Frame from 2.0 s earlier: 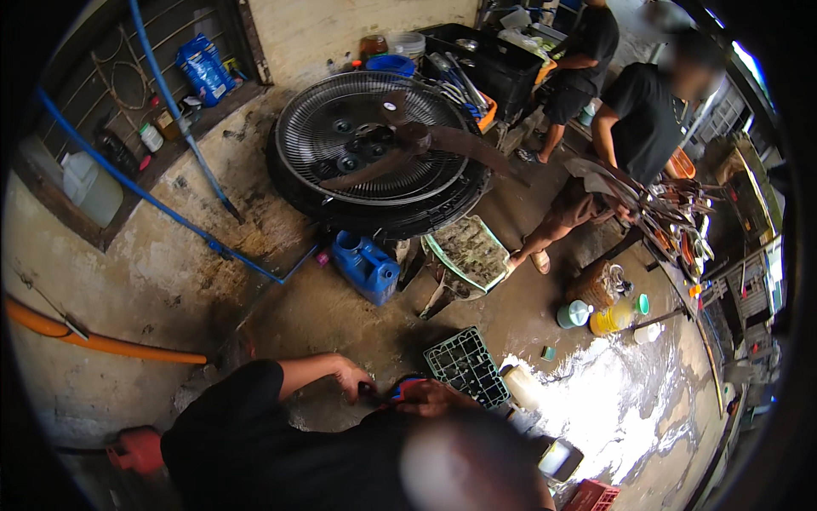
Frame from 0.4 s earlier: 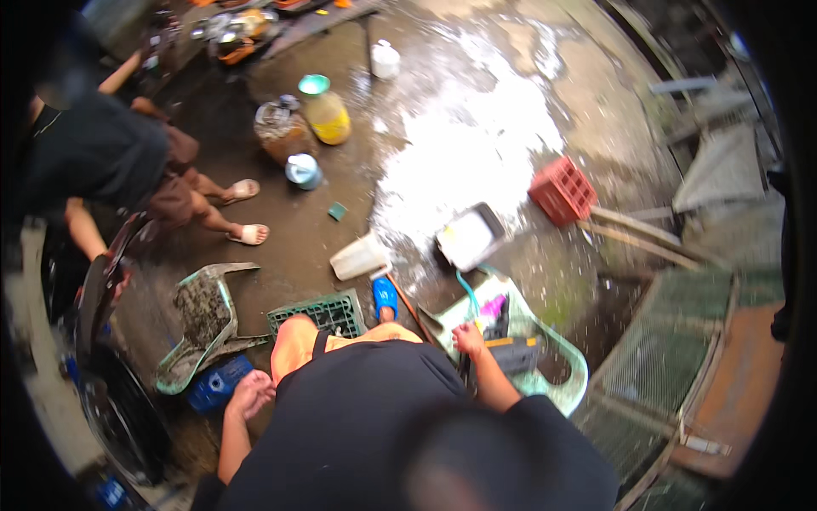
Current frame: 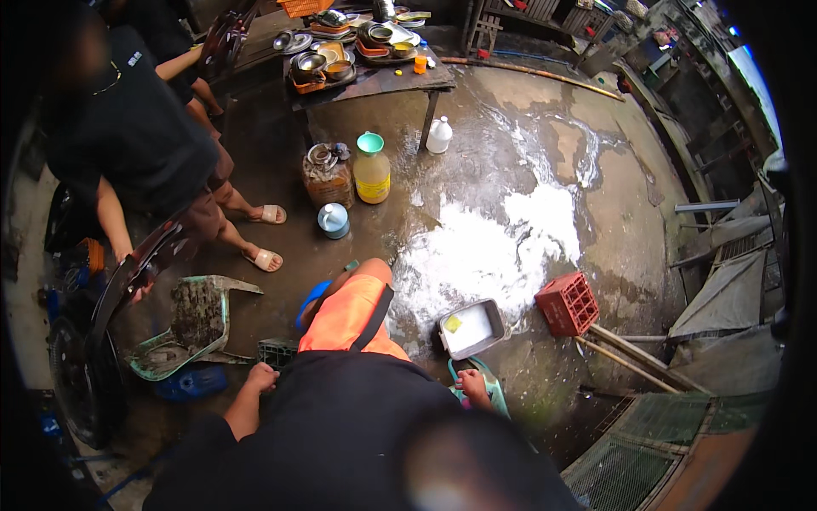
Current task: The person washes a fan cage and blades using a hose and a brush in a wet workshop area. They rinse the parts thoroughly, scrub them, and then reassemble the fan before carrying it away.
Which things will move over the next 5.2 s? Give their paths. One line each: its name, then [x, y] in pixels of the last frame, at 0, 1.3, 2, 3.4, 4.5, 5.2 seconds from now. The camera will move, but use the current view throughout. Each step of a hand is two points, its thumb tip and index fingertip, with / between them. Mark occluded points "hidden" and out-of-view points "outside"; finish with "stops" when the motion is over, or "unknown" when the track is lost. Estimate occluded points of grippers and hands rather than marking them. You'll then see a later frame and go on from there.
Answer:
silver metal wristwatch: [431, 61] [431, 61] [457, 74] [518, 50] [538, 84] [540, 43]
left hand: [277, 372]/[273, 373] [388, 242]/[394, 245] [504, 130]/[499, 134] [520, 64]/[520, 63] [506, 83]/[495, 79] [505, 15]/[498, 12]
right hand: [458, 373]/[460, 374] [435, 75]/[443, 70] [460, 77]/[453, 76] [524, 53]/[515, 46] [544, 74]/[536, 71] [525, 56]/[521, 58]

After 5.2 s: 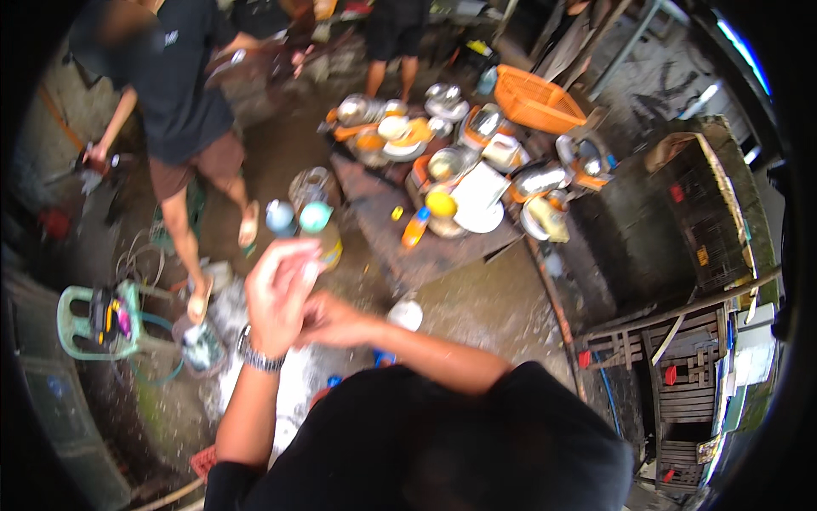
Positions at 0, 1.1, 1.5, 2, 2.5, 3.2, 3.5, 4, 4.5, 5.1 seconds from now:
orange soda bottle with blue cap: [415, 229] [414, 234] [443, 277] hidden hidden [210, 232] [131, 232] [125, 189] [139, 127] [132, 70]
left hand: [315, 269]/[313, 249] [317, 453]/[317, 459] [282, 422]/[283, 427] [272, 423]/[273, 427] [237, 370]/[238, 374] [170, 310]/[165, 307] [146, 239]/[141, 229] [131, 195]/[127, 190] [143, 133]/[143, 130] [135, 75]/[133, 68]
right hand: [292, 345]/[286, 337] [423, 233]/[423, 214] [452, 277]/[459, 267] [399, 317]/[407, 305] [358, 296]/[365, 286] [219, 231]/[215, 223] [122, 227]/[121, 220] [125, 165]/[132, 169] [138, 108]/[144, 110] [134, 53]/[138, 54]

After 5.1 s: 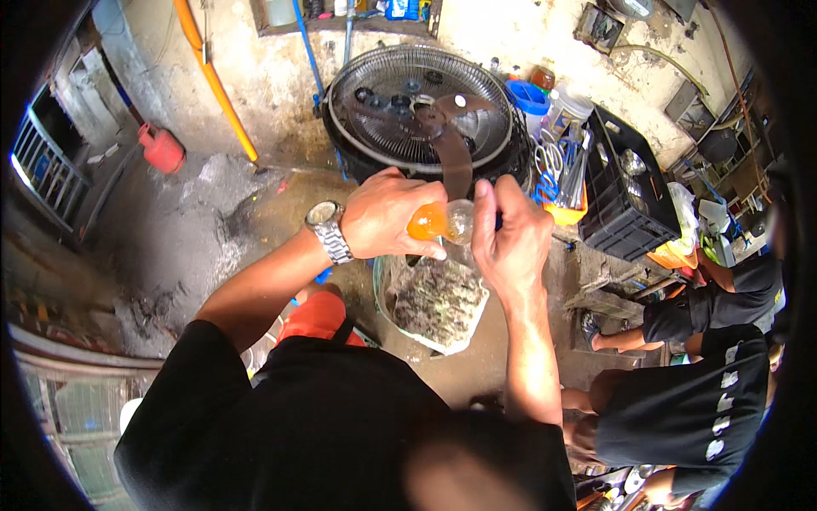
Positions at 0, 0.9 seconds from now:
orange soda bottle with blue cap: [439, 221] [392, 126]
left hand: [443, 255]/[441, 206] [371, 81]/[371, 67]
right hand: [488, 183]/[502, 205] [504, 229]/[489, 215]

